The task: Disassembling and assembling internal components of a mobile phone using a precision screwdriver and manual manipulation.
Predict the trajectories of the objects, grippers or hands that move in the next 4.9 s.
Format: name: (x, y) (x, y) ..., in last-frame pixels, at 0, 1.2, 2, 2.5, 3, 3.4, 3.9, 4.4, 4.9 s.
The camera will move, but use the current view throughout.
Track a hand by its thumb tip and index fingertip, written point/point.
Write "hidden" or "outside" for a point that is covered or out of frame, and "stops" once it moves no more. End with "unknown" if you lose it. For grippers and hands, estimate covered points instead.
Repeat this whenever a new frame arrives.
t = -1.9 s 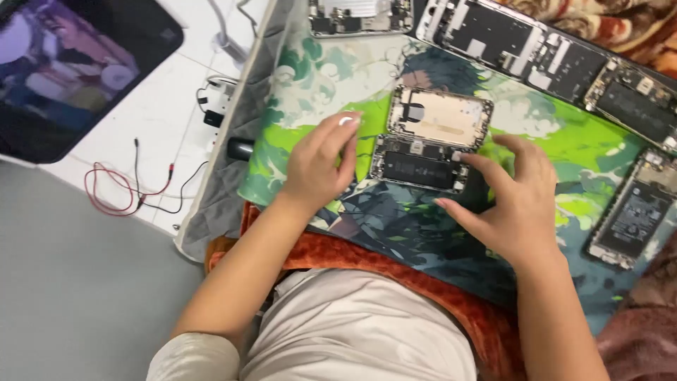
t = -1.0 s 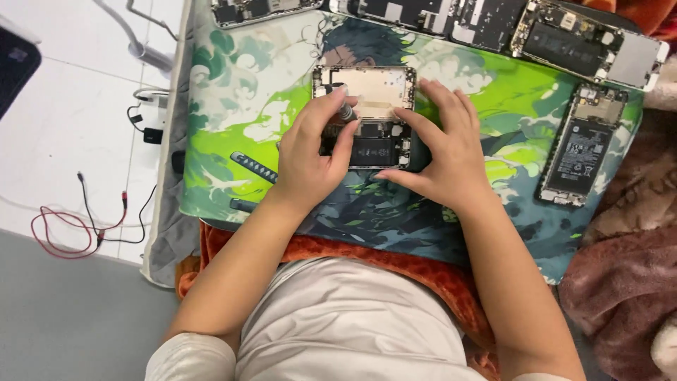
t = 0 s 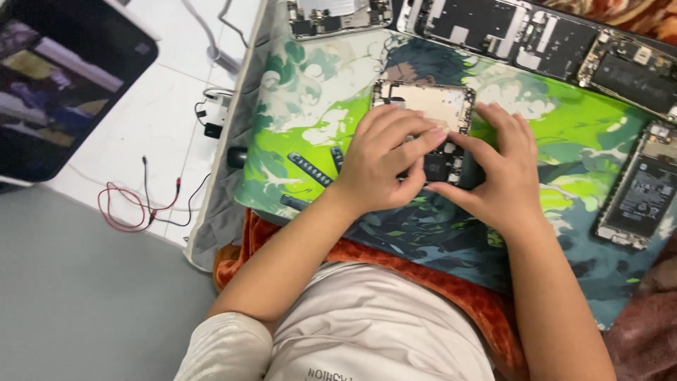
gray precision screwdriver: hidden (404, 133) (427, 133) (425, 135) (424, 137) (415, 140) (437, 151) (432, 150) (426, 148)
left hand: (420, 157)/(444, 133) (410, 142)/(398, 111) (427, 139)/(439, 114) (420, 158)/(455, 139) (423, 143)/(433, 122) (420, 150)/(400, 114) (436, 157)/(447, 140) (423, 169)/(455, 157) (439, 162)/(458, 148)
right hand: (430, 187)/(452, 134) (467, 150)/(466, 160) (452, 157)/(455, 162) (453, 154)/(455, 158) (440, 153)/(439, 155) (442, 149)/(441, 147) (459, 152)/(463, 155) (455, 153)/(457, 160) (452, 157)/(454, 159)

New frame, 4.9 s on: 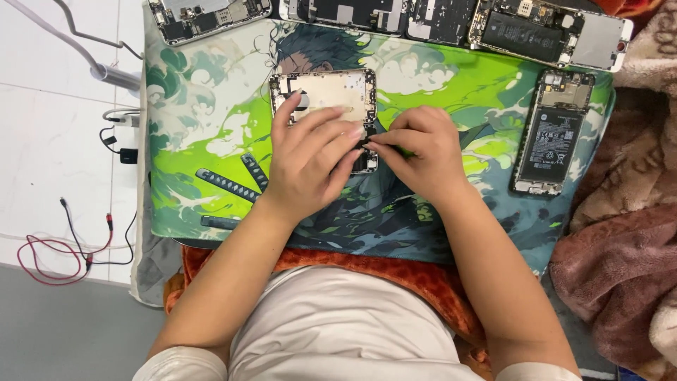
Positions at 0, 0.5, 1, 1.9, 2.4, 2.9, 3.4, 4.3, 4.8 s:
gray precision screwdriver: (339, 136) (333, 136) (361, 150) (359, 148) (352, 144) (345, 139) (337, 134) (351, 143) (356, 148)
left hand: (357, 147)/(367, 130) (344, 145)/(316, 121) (364, 154)/(369, 137) (361, 153)/(368, 133) (363, 166)/(400, 162) (365, 167)/(386, 146) (350, 141)/(332, 115) (360, 146)/(349, 126) (363, 150)/(357, 135)
right hand: (375, 137)/(376, 139) (378, 134)/(376, 137) (385, 131)/(384, 134) (384, 132)/(383, 137) (394, 131)/(397, 137) (401, 143)/(391, 132) (383, 137)/(381, 139) stops

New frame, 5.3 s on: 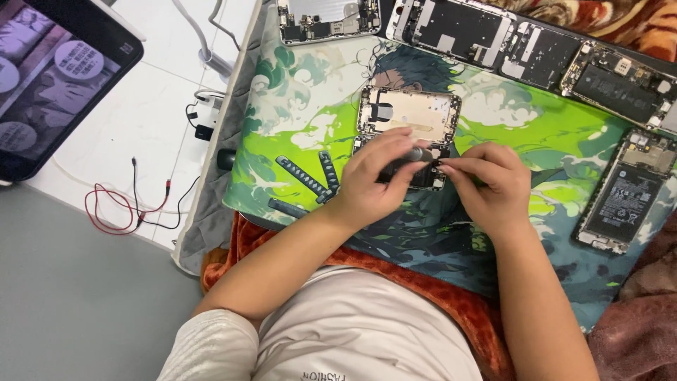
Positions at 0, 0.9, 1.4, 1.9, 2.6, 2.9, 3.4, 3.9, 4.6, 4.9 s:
gray precision screwdriver: (417, 155) (428, 182) (426, 193) (415, 177) (400, 155) (413, 162) (422, 175) (417, 170) (412, 163) (409, 160)
left hand: (427, 160)/(415, 138) (428, 186)/(440, 172) (412, 197)/(443, 203) (415, 203)/(456, 198) (404, 166)/(391, 132) (416, 172)/(405, 144) (426, 179)/(434, 160) (430, 185)/(451, 177) (434, 196)/(458, 179) (411, 167)/(404, 138)
right hand: (449, 162)/(448, 160) (443, 161)/(448, 167) (440, 163)/(445, 170) (439, 162)/(445, 168) (441, 166)/(444, 170) (431, 167)/(437, 169) (468, 149)/(462, 173) (449, 160)/(456, 167) (449, 159)/(451, 159) (444, 164)/(447, 167)

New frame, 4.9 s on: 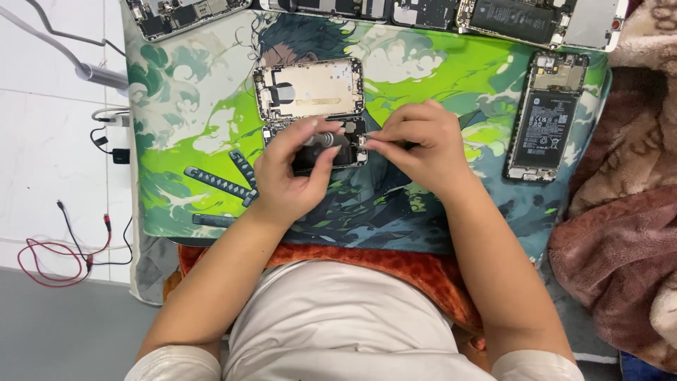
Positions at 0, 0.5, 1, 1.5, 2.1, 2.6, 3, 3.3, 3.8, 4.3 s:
gray precision screwdriver: (327, 140) (325, 140) (336, 148) (346, 162) (361, 175) (360, 169) (323, 139) (350, 160) hidden hidden
left hand: (334, 147)/(312, 118) (334, 148)/(302, 125) (346, 151)/(324, 137) (351, 166)/(347, 148) (352, 183)/(386, 183) (352, 182)/(381, 174) (334, 151)/(310, 115) (356, 162)/(355, 143) (357, 166)/(369, 155) (352, 169)/(375, 162)
right hand: (370, 134)/(374, 136) (359, 140)/(361, 139) (359, 141)/(361, 142) (369, 129)/(371, 133) stops

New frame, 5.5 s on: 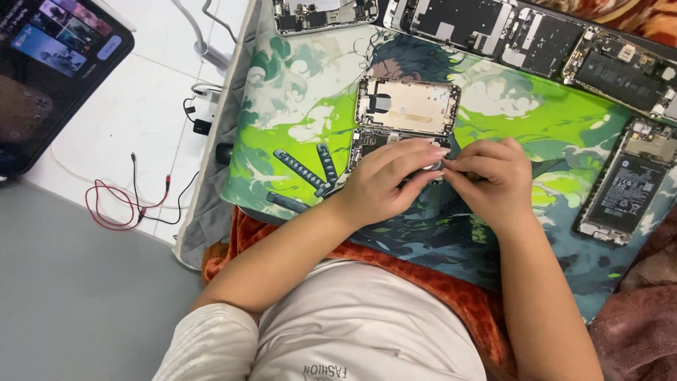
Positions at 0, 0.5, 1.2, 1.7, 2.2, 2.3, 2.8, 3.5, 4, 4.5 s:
gray precision screwdriver: (434, 165) (425, 156) (428, 162) (171, 121) (165, 122) (195, 125) (426, 145) (438, 153) hidden hidden
left hand: (438, 167)/(443, 147) (433, 161)/(432, 140) (430, 167)/(430, 149) (184, 120)/(80, 100) (178, 116)/(89, 100) (217, 126)/(149, 110) (437, 157)/(438, 123) (438, 161)/(449, 140) (421, 174)/(471, 170) (427, 177)/(470, 168)
right hand: (445, 162)/(449, 161) (442, 161)/(448, 159) (444, 162)/(451, 162) (448, 163)/(455, 162) (448, 163)/(458, 163) (452, 159)/(461, 159) (457, 143)/(458, 143) stops

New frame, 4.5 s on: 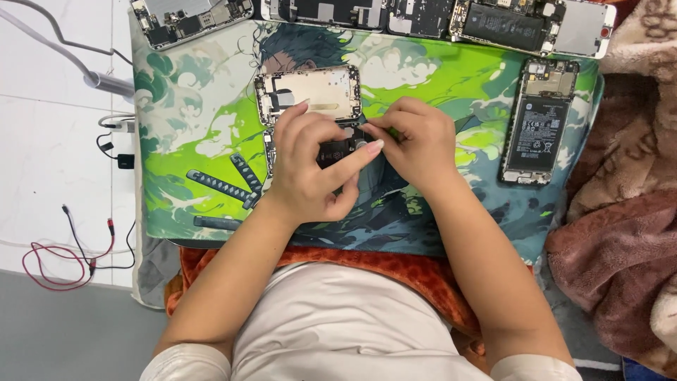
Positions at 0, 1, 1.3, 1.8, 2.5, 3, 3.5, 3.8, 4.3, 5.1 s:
gray precision screwdriver: hidden (328, 134) (327, 132) (329, 130) (324, 128) (330, 129) (327, 131) (318, 127) (339, 150) (348, 154)
left hand: (351, 163)/(382, 145) (340, 140)/(318, 120) (340, 140)/(304, 112) (342, 137)/(307, 113) (333, 134)/(297, 109) (338, 134)/(304, 110) (335, 136)/(301, 112) (325, 132)/(289, 110) (355, 155)/(344, 132) (351, 154)/(351, 138)
right hand: (373, 122)/(374, 124) (370, 130)/(370, 132) (370, 132)/(371, 131) (375, 132)/(377, 129) (372, 133)/(373, 133) (372, 133)/(376, 134) (370, 139)/(373, 137) (374, 133)/(372, 132) (371, 132)/(371, 132) (366, 136)/(369, 138)

